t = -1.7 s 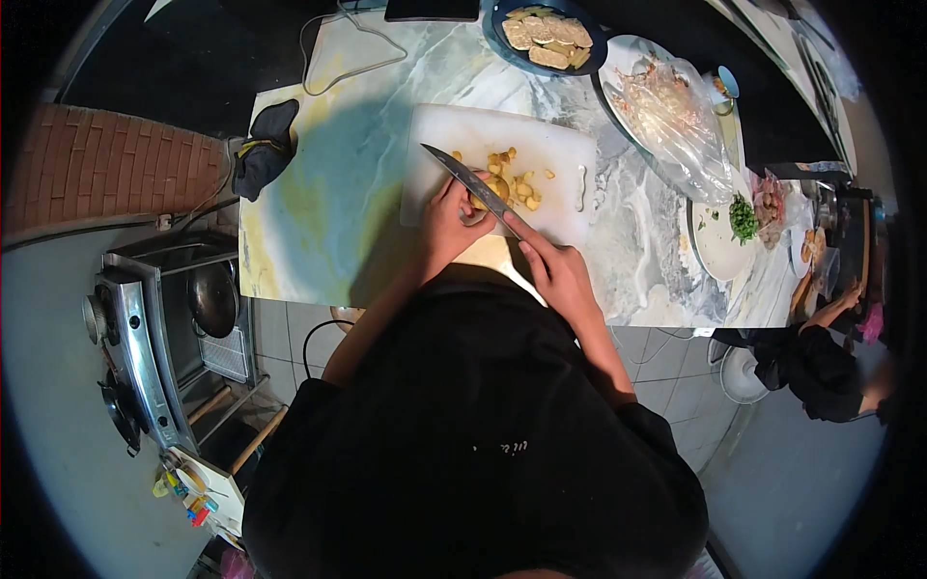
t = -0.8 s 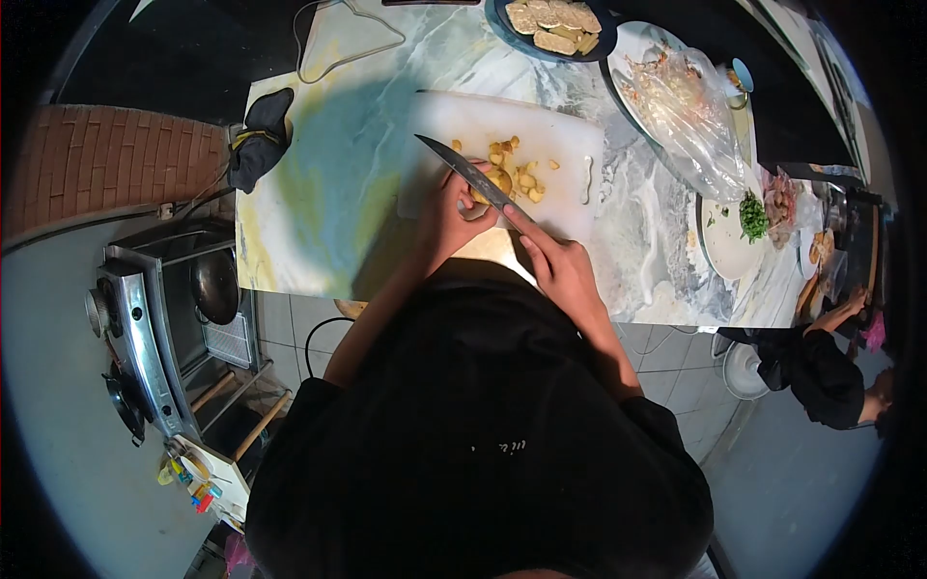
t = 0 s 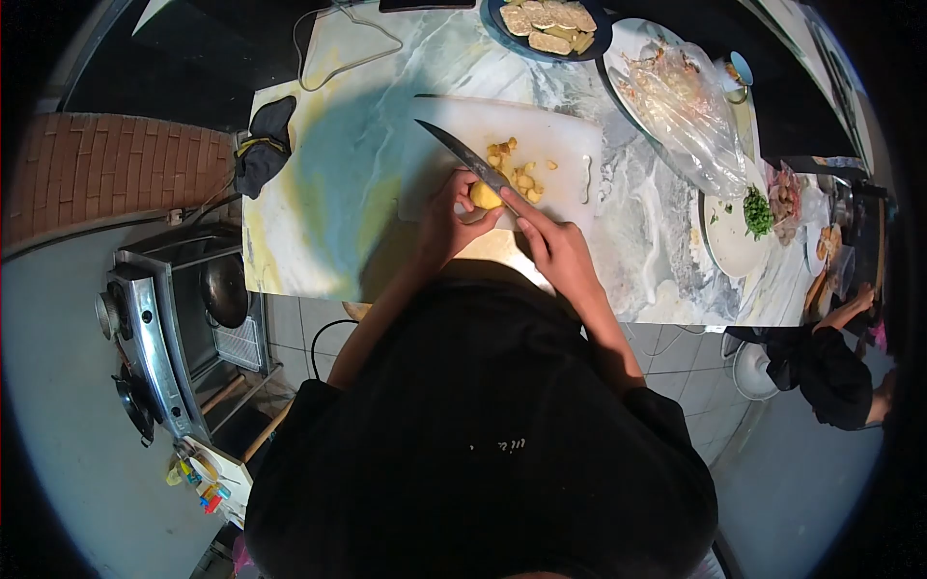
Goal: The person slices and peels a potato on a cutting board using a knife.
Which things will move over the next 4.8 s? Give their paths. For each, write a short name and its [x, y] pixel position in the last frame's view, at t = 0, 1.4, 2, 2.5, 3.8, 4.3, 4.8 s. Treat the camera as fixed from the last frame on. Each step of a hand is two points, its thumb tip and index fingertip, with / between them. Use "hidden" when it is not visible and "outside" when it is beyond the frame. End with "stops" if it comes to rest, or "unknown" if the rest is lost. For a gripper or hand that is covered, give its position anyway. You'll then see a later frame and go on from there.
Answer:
large kitchen knife: [484, 171] [482, 187] [477, 178] [473, 168] [533, 143] [510, 173] [515, 167]
left hand: [498, 212]/[486, 171] [495, 211]/[482, 169] [496, 211]/[482, 166] [496, 210]/[481, 183] [501, 204]/[491, 161] [428, 38]/[418, 19] [425, 5]/outside
right hand: [523, 223]/[507, 194] [523, 238]/[507, 205] [511, 227]/[498, 196] [507, 217]/[492, 187] [554, 194]/[555, 162] [502, 247]/[521, 188] [511, 222]/[524, 176]

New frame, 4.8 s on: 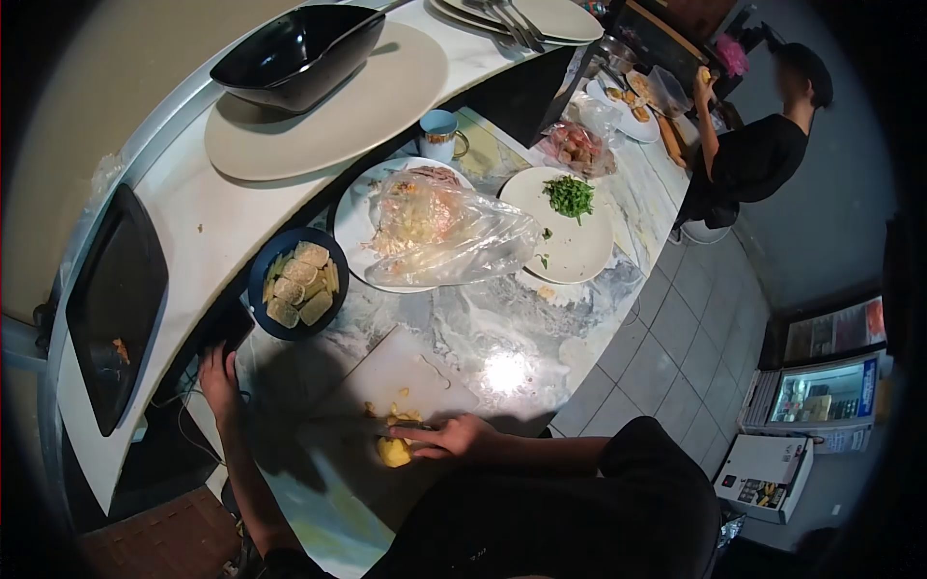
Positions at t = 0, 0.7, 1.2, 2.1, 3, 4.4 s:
large kitchen knife: [384, 427] [377, 418] [384, 425] [387, 452] [406, 400] [444, 367]
partly peeled potato: [394, 449] [394, 449] [388, 446] [337, 459] [367, 413] [371, 407]
pile of potato peelings: [401, 413] [401, 413] [401, 413] [401, 413] [406, 365] [417, 361]
left hand: [230, 353]/[220, 338] [292, 430]/[278, 424] [414, 452]/[378, 433] [346, 457]/[321, 460] [376, 419]/[351, 408] [379, 411]/[359, 400]
right hand: [419, 456]/[393, 430] [415, 456]/[393, 421] [413, 452]/[393, 419] [439, 454]/[414, 446] [447, 421]/[429, 407] [473, 395]/[458, 376]

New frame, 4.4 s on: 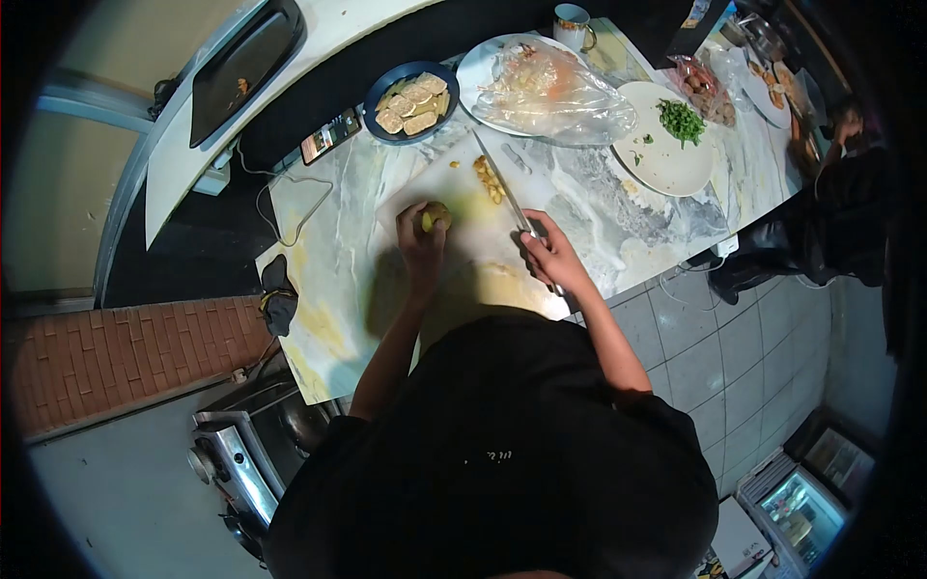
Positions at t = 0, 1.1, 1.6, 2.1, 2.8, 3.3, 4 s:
large kitchen knife: [510, 198] [513, 201] [523, 202] [531, 197] [526, 199] [480, 194] [441, 207]
partly peeled potato: [433, 219] [412, 202] [415, 193] [423, 195] [426, 194] stops
left hand: [438, 221]/[424, 205] [426, 208]/[414, 188] [431, 203]/[417, 178] [442, 205]/[424, 177] stops
right hand: [526, 234]/[521, 215] [547, 227]/[526, 215] [555, 226]/[536, 216] [564, 220]/[544, 209] [557, 220]/[538, 208] [499, 231]/[496, 211] [478, 242]/[461, 215]

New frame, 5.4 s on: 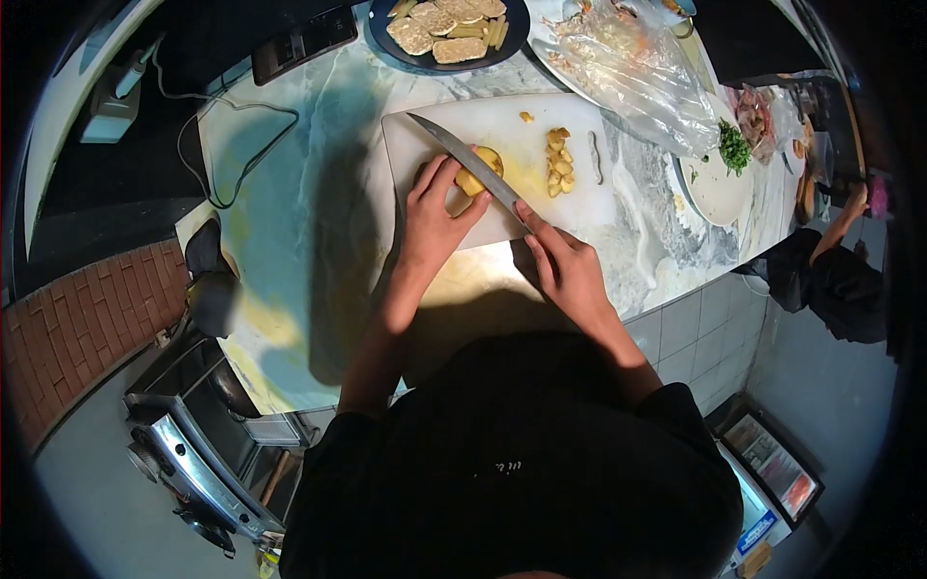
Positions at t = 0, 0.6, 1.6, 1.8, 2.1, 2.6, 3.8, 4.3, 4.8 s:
large kitchen knife: [487, 178] [476, 162] [484, 153] [478, 145] [478, 131] [499, 148] [466, 203] [475, 193] [494, 195]
right hand: [529, 242]/[520, 199] [520, 224]/[509, 184] [522, 219]/[519, 192] [516, 208]/[511, 183] [511, 182]/[506, 158] [528, 203]/[529, 173] [524, 254]/[515, 219] [527, 248]/[520, 213] [540, 249]/[532, 214]

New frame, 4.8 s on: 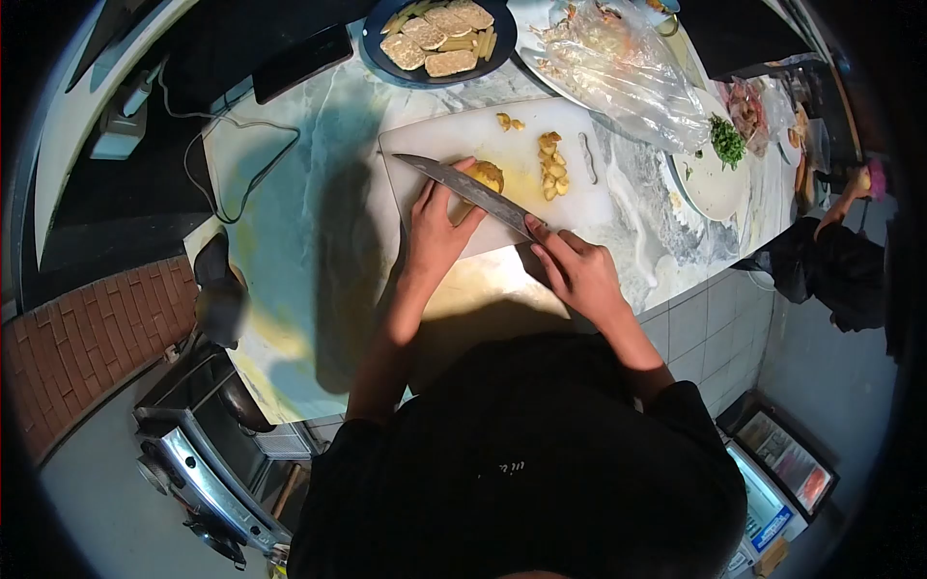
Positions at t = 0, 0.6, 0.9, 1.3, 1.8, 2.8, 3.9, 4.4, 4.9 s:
large kitchen knife: [490, 201] [489, 198] [479, 191] [466, 181] [465, 170] [473, 152] [484, 202] stops
partly peeled potato: [482, 181] [485, 182] [485, 183] [485, 184] [489, 188] [494, 199] [486, 184] stops
left hand: [485, 206]/[470, 158] [487, 209]/[479, 162] [487, 210]/[480, 164] [486, 209]/[478, 164] [494, 210]/[484, 163] [503, 214]/[492, 176] [487, 210]/[478, 163] stops
right hand: [537, 251]/[526, 218] [537, 248]/[526, 215] [528, 245]/[518, 210] [514, 234]/[503, 196] [511, 228]/[504, 196] [513, 209]/[508, 179] [530, 254]/[526, 224] stops

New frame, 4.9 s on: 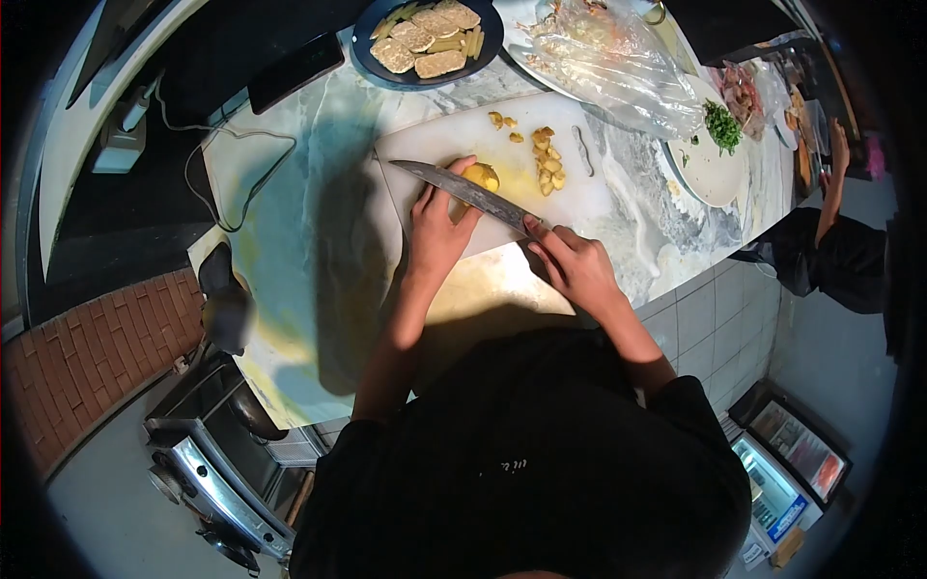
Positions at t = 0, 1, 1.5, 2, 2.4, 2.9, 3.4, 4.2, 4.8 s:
large kitchen knife: [485, 201] [479, 199] [466, 185] [456, 168] [468, 127] [507, 150] [475, 185] [477, 192] [473, 198]
partly peeled potato: [478, 181] [480, 185] [477, 185] [475, 186] [475, 189] [469, 183] [460, 175] stops
left hand: [478, 203]/[471, 160] [479, 208]/[476, 161] [481, 207]/[474, 162] [484, 205]/[475, 162] [491, 206]/[473, 163] [488, 199]/[461, 164] [465, 190]/[451, 156] stops
right hand: [531, 251]/[524, 219] [532, 248]/[520, 217] [517, 238]/[503, 203] [499, 225]/[494, 191] [500, 192]/[502, 169] [529, 207]/[534, 170] [522, 243]/[507, 205] [525, 246]/[506, 213] [526, 249]/[503, 218]

